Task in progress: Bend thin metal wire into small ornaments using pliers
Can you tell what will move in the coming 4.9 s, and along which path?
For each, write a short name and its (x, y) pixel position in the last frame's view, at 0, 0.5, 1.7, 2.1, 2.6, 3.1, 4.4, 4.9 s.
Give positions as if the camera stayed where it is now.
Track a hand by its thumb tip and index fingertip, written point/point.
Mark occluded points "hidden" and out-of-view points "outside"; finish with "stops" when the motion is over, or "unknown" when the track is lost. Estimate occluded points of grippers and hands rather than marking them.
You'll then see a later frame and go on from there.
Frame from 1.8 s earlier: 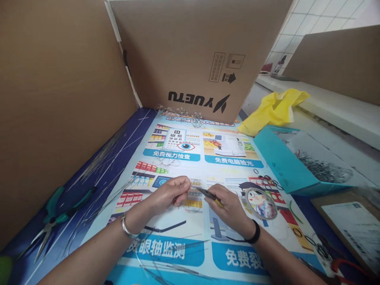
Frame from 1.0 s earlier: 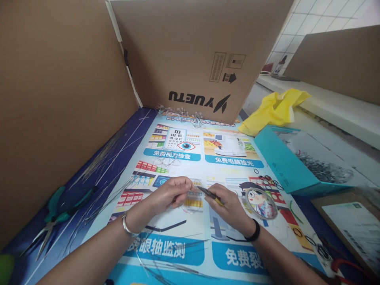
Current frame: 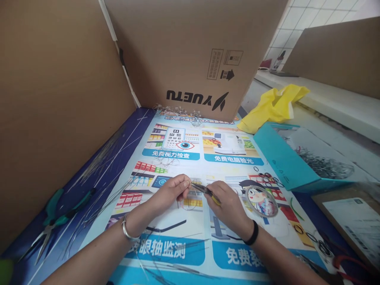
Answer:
yellow-handled needle-nose pliers: (208, 192) (209, 192) (206, 197) (208, 194) (210, 196) (210, 198) (211, 201) (212, 189)
thin looped silver wire: (190, 188) (190, 187) (192, 196) (194, 193) (194, 195) (195, 201) (195, 202) (177, 178)
left hand: (191, 181)/(189, 189) (190, 180)/(186, 190) (193, 185)/(190, 195) (194, 186)/(193, 193) (194, 192)/(192, 199) (195, 196)/(193, 203) (194, 198)/(194, 203) (179, 174)/(176, 178)
right hand: (209, 193)/(206, 191) (209, 194)/(206, 192) (206, 199)/(206, 199) (207, 196)/(207, 198) (207, 198)/(207, 198) (209, 202)/(206, 200) (210, 202)/(210, 204) (209, 191)/(210, 192)

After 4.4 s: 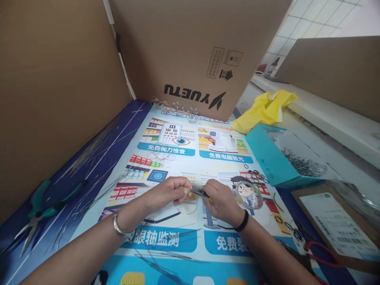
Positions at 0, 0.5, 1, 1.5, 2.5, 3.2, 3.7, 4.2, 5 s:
yellow-handled needle-nose pliers: (205, 194) (207, 183) (201, 189) (204, 188) (207, 185) (209, 184) (208, 182) (206, 181) (205, 178)
thin looped silver wire: (191, 195) (174, 172) (187, 188) (189, 188) (197, 191) stops
left hand: (191, 191)/(190, 196) (176, 168)/(173, 172) (186, 175)/(183, 182) (188, 176)/(184, 184) (196, 191)/(192, 193) (197, 188)/(194, 193) (198, 188)/(197, 193) (197, 190)/(196, 196) (198, 193)/(198, 196)
right hand: (204, 195)/(204, 197) (203, 185)/(204, 186) (191, 197)/(197, 191) (196, 203)/(200, 189) (200, 190)/(201, 189) (203, 189)/(204, 191) (203, 189)/(204, 191) (201, 189)/(202, 192) (200, 186)/(202, 190)

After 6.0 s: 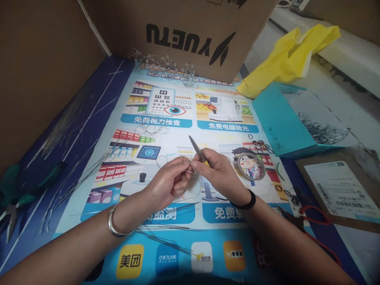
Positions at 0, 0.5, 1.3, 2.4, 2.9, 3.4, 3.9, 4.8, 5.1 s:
yellow-handled needle-nose pliers: (199, 153) (199, 157) (204, 153) (201, 162) (201, 163) stops
thin looped silver wire: (191, 170) (190, 170) (195, 169) (183, 160) stops
left hand: (191, 163)/(186, 172) (190, 164)/(185, 174) (194, 164)/(197, 177) (185, 154)/(184, 163) (185, 156)/(184, 165) stops
right hand: (192, 162)/(195, 166) (191, 164)/(194, 168) (196, 161)/(198, 165) (203, 163)/(202, 163) stops

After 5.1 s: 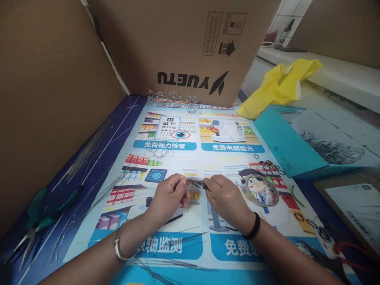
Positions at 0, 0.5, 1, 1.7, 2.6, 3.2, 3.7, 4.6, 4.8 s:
left hand: (188, 180)/(187, 188) (188, 177)/(191, 185) (190, 179)/(192, 187) (191, 179)/(192, 189) (190, 181)/(194, 187) (186, 181)/(192, 183) (187, 180)/(188, 188) (186, 187)/(190, 192) (186, 187)/(189, 191)

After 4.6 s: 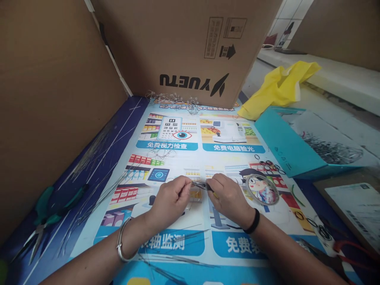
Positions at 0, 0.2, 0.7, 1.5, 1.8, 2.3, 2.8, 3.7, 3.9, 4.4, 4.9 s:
yellow-handled needle-nose pliers: (207, 187) (207, 187) (207, 187) (206, 187) (206, 185) (208, 196) (206, 198) (211, 182) (212, 178) (215, 181) (210, 196)
thin looped silver wire: (192, 184) (192, 185) (193, 185) (192, 184) (190, 182) (182, 174) (178, 171) (185, 177) (190, 175) (188, 177) (154, 154)
left hand: (188, 186)/(192, 190) (188, 185)/(191, 189) (189, 185)/(192, 190) (188, 185)/(191, 191) (187, 183)/(190, 189) (176, 170)/(182, 172) (174, 168)/(178, 169) (182, 170)/(185, 176) (186, 173)/(189, 182) (184, 172)/(188, 177) (147, 146)/(150, 150)
right hand: (210, 188)/(207, 188) (210, 187)/(207, 189) (211, 188)/(207, 189) (210, 188)/(207, 190) (208, 188)/(206, 188) (208, 200)/(213, 196) (207, 201)/(212, 200) (212, 186)/(219, 187) (213, 183)/(220, 184) (214, 184)/(222, 185) (211, 199)/(217, 198)

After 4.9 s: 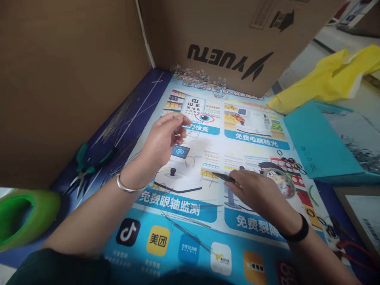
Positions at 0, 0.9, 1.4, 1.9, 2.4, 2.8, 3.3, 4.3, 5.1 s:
yellow-handled needle-nose pliers: (227, 178) (175, 185) (174, 187) (185, 180) (232, 163) (232, 163) (230, 164) (226, 166) (223, 169)
thin looped silver wire: (190, 127) (154, 87) (158, 88) (178, 105) (211, 158) (213, 159) (215, 162) (210, 162) (209, 163)
left hand: (184, 119)/(187, 123) (143, 84)/(156, 93) (152, 89)/(161, 98) (174, 101)/(176, 110) (210, 153)/(210, 159) (213, 154)/(212, 163) (214, 151)/(215, 160) (212, 158)/(208, 168) (211, 160)/(207, 169)
right hand: (229, 181)/(234, 182) (176, 187)/(184, 188) (183, 187)/(184, 192) (189, 184)/(195, 187) (241, 166)/(243, 172) (233, 167)/(238, 169) (229, 168)/(228, 171) (225, 169)/(226, 168) (225, 173)/(227, 171)

